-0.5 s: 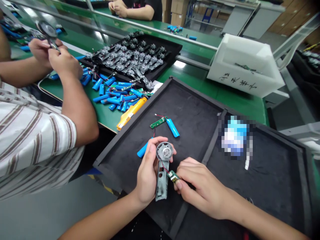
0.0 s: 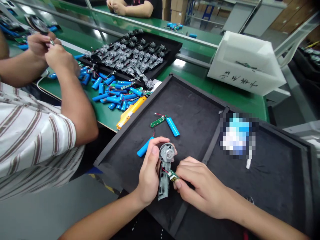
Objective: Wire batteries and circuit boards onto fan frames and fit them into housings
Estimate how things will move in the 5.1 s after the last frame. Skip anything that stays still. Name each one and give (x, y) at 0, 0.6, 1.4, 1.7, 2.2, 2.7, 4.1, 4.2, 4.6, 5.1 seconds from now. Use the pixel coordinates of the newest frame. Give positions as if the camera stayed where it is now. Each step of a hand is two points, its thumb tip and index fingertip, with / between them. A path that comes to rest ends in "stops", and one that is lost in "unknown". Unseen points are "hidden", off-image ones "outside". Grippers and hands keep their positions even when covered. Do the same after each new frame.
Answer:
grey fan frame with motor: (165, 170) (163, 170) (164, 170) (165, 171) (164, 171) (150, 171) (173, 178) stops
green circuit board: (175, 177) (180, 180) (180, 181) (181, 182) (180, 180) (180, 160) (181, 158) (182, 158) (181, 156) (179, 157)
left hand: (154, 146)/(168, 143) (152, 147)/(166, 142) (154, 147)/(168, 144) (154, 147)/(168, 144) (154, 148)/(168, 145) (149, 144)/(160, 143) (184, 162)/(188, 162) (183, 162)/(187, 162) (182, 158)/(186, 158) (182, 159)/(187, 159)
right hand: (176, 182)/(182, 191) (180, 185)/(188, 190) (182, 185)/(189, 189) (183, 186)/(190, 190) (181, 184)/(186, 190) (194, 160)/(194, 166) (186, 161)/(186, 164) stops

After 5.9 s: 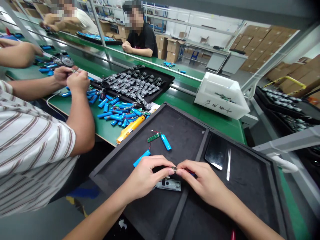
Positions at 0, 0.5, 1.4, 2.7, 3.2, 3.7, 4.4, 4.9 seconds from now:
left hand: (174, 170)/(178, 171) (174, 170)/(177, 171) (174, 172)/(177, 171) (175, 174)/(176, 173) (163, 187)/(169, 162) (158, 186)/(169, 165) stops
right hand: (178, 172)/(176, 175) (178, 172)/(176, 176) (178, 172)/(177, 179) (176, 173)/(182, 178) (176, 173)/(174, 167) (174, 175)/(177, 181) (176, 175)/(176, 179) (176, 174)/(176, 178)

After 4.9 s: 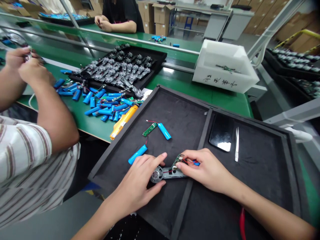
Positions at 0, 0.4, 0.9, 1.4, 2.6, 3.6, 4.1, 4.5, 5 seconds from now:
grey fan frame with motor: (166, 173) (167, 174) (166, 173) (163, 175) (174, 179) stops
left hand: (161, 179)/(167, 156) (160, 179)/(167, 155) (161, 180)/(167, 156) (158, 184)/(158, 153) (180, 166)/(186, 153) (177, 165)/(182, 159) (176, 165)/(183, 161) (177, 164)/(182, 159) (177, 160)/(182, 155)
right hand: (178, 165)/(178, 168) (178, 165)/(178, 168) (178, 165)/(179, 168) (178, 166)/(184, 170) (178, 166)/(185, 172) (182, 162)/(178, 163) (183, 164)/(180, 164) stops

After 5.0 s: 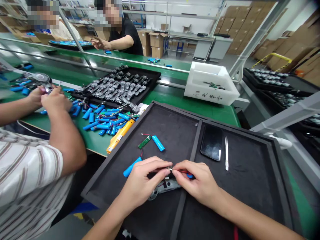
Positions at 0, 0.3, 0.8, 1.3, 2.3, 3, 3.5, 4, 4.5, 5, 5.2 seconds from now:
left hand: (169, 171)/(174, 166) (169, 172)/(174, 169) (171, 175)/(175, 175) (170, 172)/(177, 169) (169, 168)/(175, 164) (171, 168)/(177, 164) (172, 169)/(177, 164) (172, 169)/(177, 164) (172, 171)/(177, 165) (170, 170)/(174, 165) (169, 169)/(174, 164)
right hand: (175, 173)/(174, 174) (175, 173)/(173, 173) (175, 172)/(174, 173) (175, 172)/(173, 173) (173, 173)/(171, 172) (173, 173)/(180, 179) (173, 174)/(180, 178) (173, 174)/(181, 179) (174, 175)/(178, 178) (174, 169)/(172, 170) (174, 168)/(171, 170)

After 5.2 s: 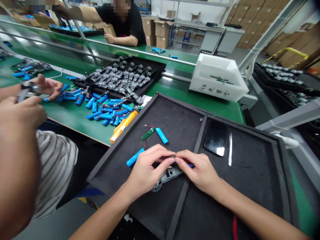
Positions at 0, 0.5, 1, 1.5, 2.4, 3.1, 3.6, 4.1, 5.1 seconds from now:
green circuit board: (170, 161) (169, 159) hidden hidden hidden (169, 173) (170, 171) (167, 168) (167, 172)
blue battery with wire lead: (191, 165) (192, 162) (178, 124) (180, 112) stops
blue battery with wire lead: (162, 136) (162, 136) (162, 136) (160, 135) (158, 132) (197, 160) (204, 165) (199, 164) (188, 161)
left hand: (174, 160)/(178, 156) (171, 159)/(174, 156) (176, 170)/(181, 168) (184, 196)/(189, 193) (183, 193)/(187, 189) (171, 161)/(175, 161) (172, 160)/(175, 159) (169, 159)/(175, 156) (169, 163)/(173, 163)
right hand: (177, 160)/(174, 162) (178, 158)/(176, 159) (173, 125)/(171, 114) (139, 146)/(151, 146) (155, 135)/(155, 132) (188, 139)/(179, 133) (196, 147)/(190, 150) (175, 161)/(173, 164) (175, 163)/(171, 158)

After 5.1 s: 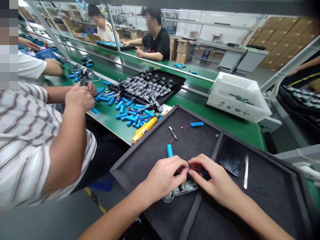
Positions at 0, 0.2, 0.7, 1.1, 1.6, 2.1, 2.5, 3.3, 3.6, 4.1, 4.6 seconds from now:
grey fan frame with motor: (179, 190) (179, 190) (179, 190) (179, 190) (179, 190) (179, 190) (179, 190) (179, 190) (181, 189) (184, 179) (184, 179)
green circuit board: (183, 179) (184, 182) (182, 184) (183, 184) (184, 174) (186, 175) (186, 175) (188, 175) (190, 174) (195, 169) (196, 167)
left hand: (186, 170)/(190, 171) (186, 170)/(189, 171) (185, 169)/(187, 171) (188, 170)/(189, 172) (186, 167)/(188, 158) (188, 170)/(189, 165) (188, 170)/(189, 166) (190, 170)/(196, 165) (175, 190)/(178, 166) (174, 188)/(183, 164) (175, 188)/(184, 165)
right hand: (192, 172)/(188, 166) (193, 173)/(188, 168) (194, 171)/(188, 167) (193, 171)/(191, 173) (193, 169)/(191, 171) (192, 170)/(191, 172) (190, 169)/(192, 174) (191, 172)/(188, 171) (191, 177)/(192, 180) (195, 170)/(197, 173) (197, 168)/(198, 171)

